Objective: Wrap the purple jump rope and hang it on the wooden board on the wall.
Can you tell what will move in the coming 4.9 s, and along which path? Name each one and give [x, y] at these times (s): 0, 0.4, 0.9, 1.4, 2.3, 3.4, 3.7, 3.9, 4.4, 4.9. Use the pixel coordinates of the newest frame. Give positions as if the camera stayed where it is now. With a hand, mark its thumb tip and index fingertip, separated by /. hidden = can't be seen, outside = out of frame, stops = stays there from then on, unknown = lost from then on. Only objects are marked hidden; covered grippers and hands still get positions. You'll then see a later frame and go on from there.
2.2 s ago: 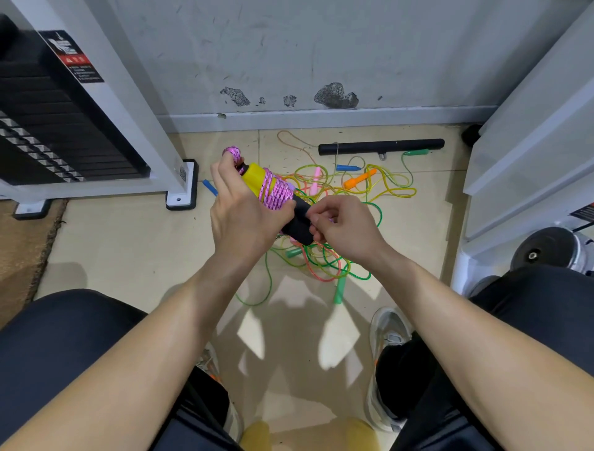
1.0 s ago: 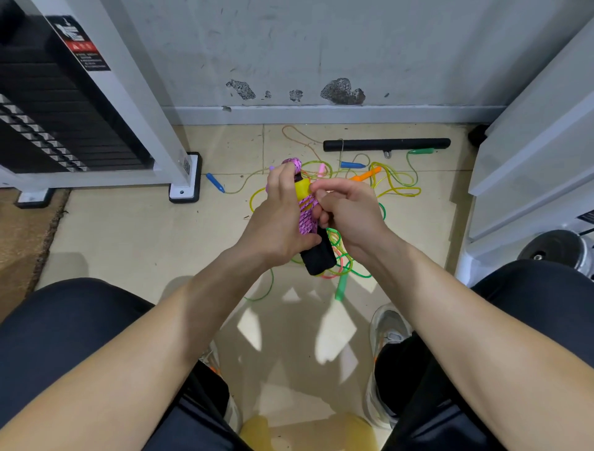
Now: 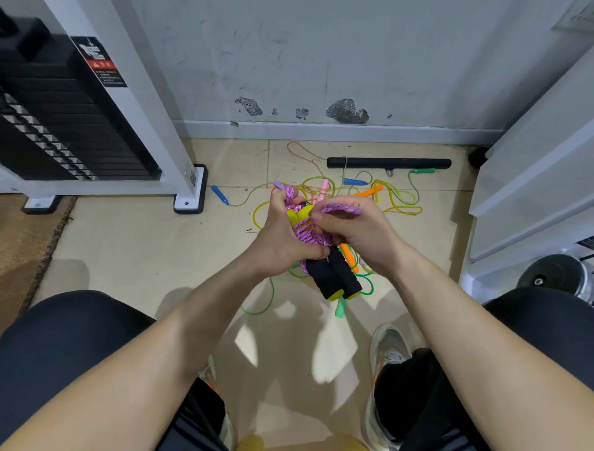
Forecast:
purple jump rope with yellow and black handles: [314, 236] [322, 238] [312, 225] [314, 237] [323, 265] [321, 253] [326, 256] [317, 261] [323, 258] [314, 245]
left hand: [330, 251]/[300, 197] [314, 215]/[311, 202] [294, 191]/[313, 192] [290, 196]/[316, 214] [310, 223]/[312, 222] [317, 232]/[320, 220] [325, 234]/[322, 230] [321, 237]/[315, 233] [323, 245]/[308, 244] [318, 221]/[313, 223]
right hand: [313, 217]/[313, 217] [327, 196]/[322, 221] [329, 201]/[311, 185] [323, 212]/[308, 198] [312, 225]/[311, 216] [315, 215]/[322, 219] [313, 218]/[317, 226] [305, 224]/[310, 232] [310, 213]/[310, 215] [312, 201]/[312, 208]

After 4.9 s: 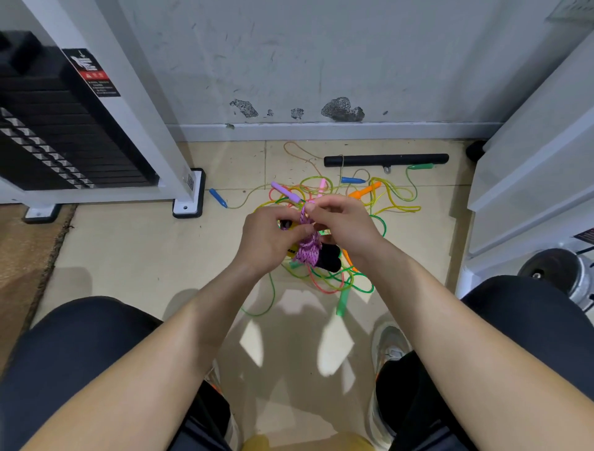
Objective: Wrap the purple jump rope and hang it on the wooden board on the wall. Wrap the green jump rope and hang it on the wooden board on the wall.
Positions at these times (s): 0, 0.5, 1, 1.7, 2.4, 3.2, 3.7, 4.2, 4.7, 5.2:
purple jump rope with yellow and black handles: [310, 249] [303, 163] outside hidden hidden outside hidden hidden hidden hidden
left hand: [313, 225]/[309, 227] [291, 115]/[289, 115] outside unknown
right hand: [307, 205]/[307, 212] [300, 101]/[300, 107] outside unknown

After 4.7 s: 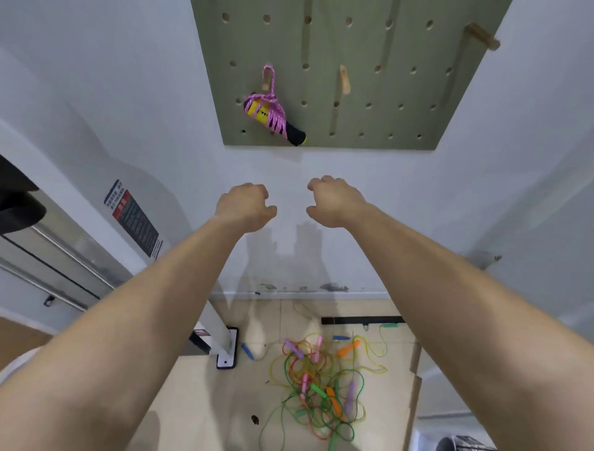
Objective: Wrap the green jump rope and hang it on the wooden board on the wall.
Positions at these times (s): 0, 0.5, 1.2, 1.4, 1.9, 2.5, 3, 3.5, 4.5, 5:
green jump rope: [329, 402] [329, 402] [329, 402] [329, 402] [329, 402] [323, 406] [320, 413] [311, 428] [309, 430] [298, 417]
left hand: [271, 204]/[264, 193] [280, 308]/[275, 300] [286, 406]/[282, 394] [287, 428]/[282, 415] [289, 441]/[286, 436] outside/[309, 448] [314, 444]/[314, 449] [298, 450]/outside [311, 442]/outside [291, 425]/[288, 443]
right hand: [315, 205]/[315, 188] [304, 311]/[306, 297] [308, 409]/[312, 391] [315, 432]/[318, 412] [316, 445]/[317, 435] outside outside outside/[316, 448] [316, 416]/[311, 416] outside

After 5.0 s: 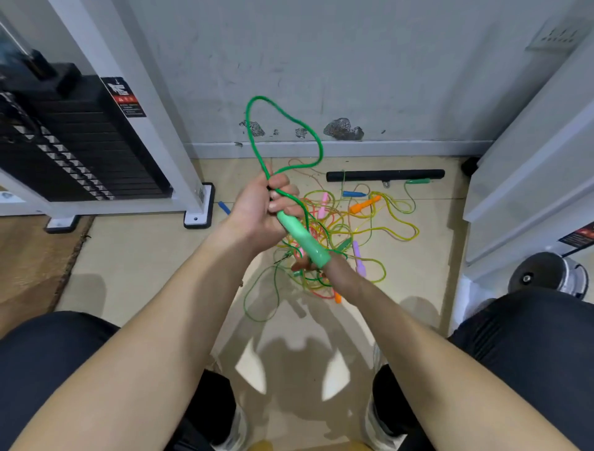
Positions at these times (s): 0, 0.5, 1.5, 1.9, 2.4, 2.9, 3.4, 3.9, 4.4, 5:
green jump rope: [295, 209] [289, 239] [296, 235] [263, 231] [295, 233] [299, 230] [265, 231] [297, 227] [295, 241] [267, 243]
left hand: [278, 165]/[274, 187] [256, 226]/[267, 231] [302, 193]/[310, 213] [239, 165]/[238, 169] [317, 242]/[321, 224] [301, 169]/[307, 182] [260, 212]/[258, 228] [307, 215]/[314, 224] [271, 153]/[279, 157] [266, 183]/[273, 185]
right hand: [301, 265]/[294, 275] [335, 215]/[332, 219] [346, 175]/[330, 178] [310, 261]/[308, 262] [305, 151]/[299, 156] [325, 223]/[318, 229] [326, 215]/[324, 231] [330, 97]/[318, 109] [312, 230]/[301, 270] [272, 231]/[266, 220]

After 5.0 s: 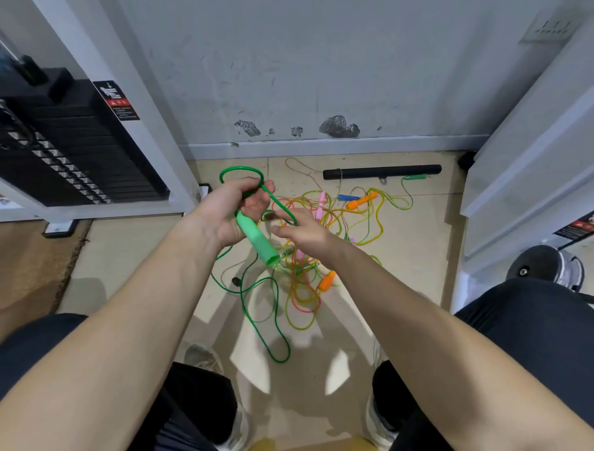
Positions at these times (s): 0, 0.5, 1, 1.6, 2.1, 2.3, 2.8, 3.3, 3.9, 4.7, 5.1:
green jump rope: [260, 244] [257, 247] [277, 276] [294, 265] [289, 251] [288, 251] [292, 257] [273, 265] [273, 264] [288, 264] [288, 255]
left hand: [259, 183]/[266, 185] [232, 186]/[239, 185] [287, 251]/[296, 251] [336, 244]/[333, 243] [281, 195]/[291, 200] [276, 200]/[289, 202] [280, 202]/[294, 208] [306, 235]/[304, 245] [305, 233]/[313, 250] [307, 232]/[311, 244] [283, 210]/[296, 209]
right hand: [267, 231]/[261, 220] [293, 250]/[295, 261] [302, 196]/[295, 203] [323, 173]/[318, 170] [292, 211]/[280, 232] [287, 230]/[278, 240] [283, 239]/[276, 243] [304, 218]/[289, 209] [311, 219]/[322, 234] [312, 217]/[320, 223] [306, 226]/[295, 220]

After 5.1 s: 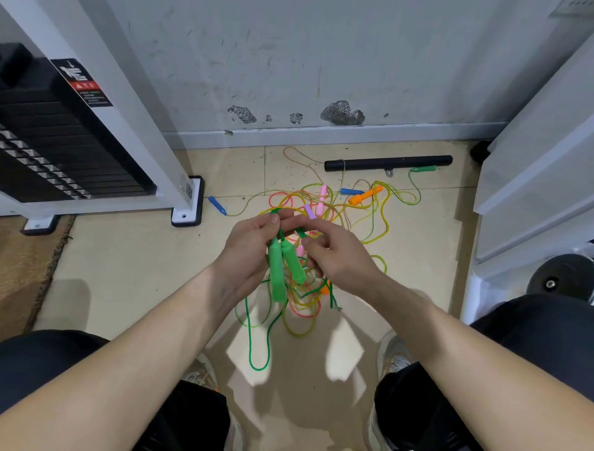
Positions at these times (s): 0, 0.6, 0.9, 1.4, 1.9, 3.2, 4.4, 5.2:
green jump rope: [284, 270] [289, 262] [284, 256] [278, 249] [274, 230] [300, 277] [279, 228] [297, 279]
left hand: [278, 217]/[293, 216] [278, 225]/[290, 207] [278, 222]/[279, 190] [281, 217]/[267, 209] [259, 211]/[262, 202] [293, 263]/[305, 245] [275, 212]/[268, 215] [296, 277]/[300, 249]
right hand: [305, 236]/[292, 229] [292, 251]/[275, 236] [290, 241]/[279, 224] [289, 257]/[276, 232] [289, 252]/[280, 256] [300, 272]/[321, 266] [298, 245]/[292, 242] [311, 271]/[335, 274]

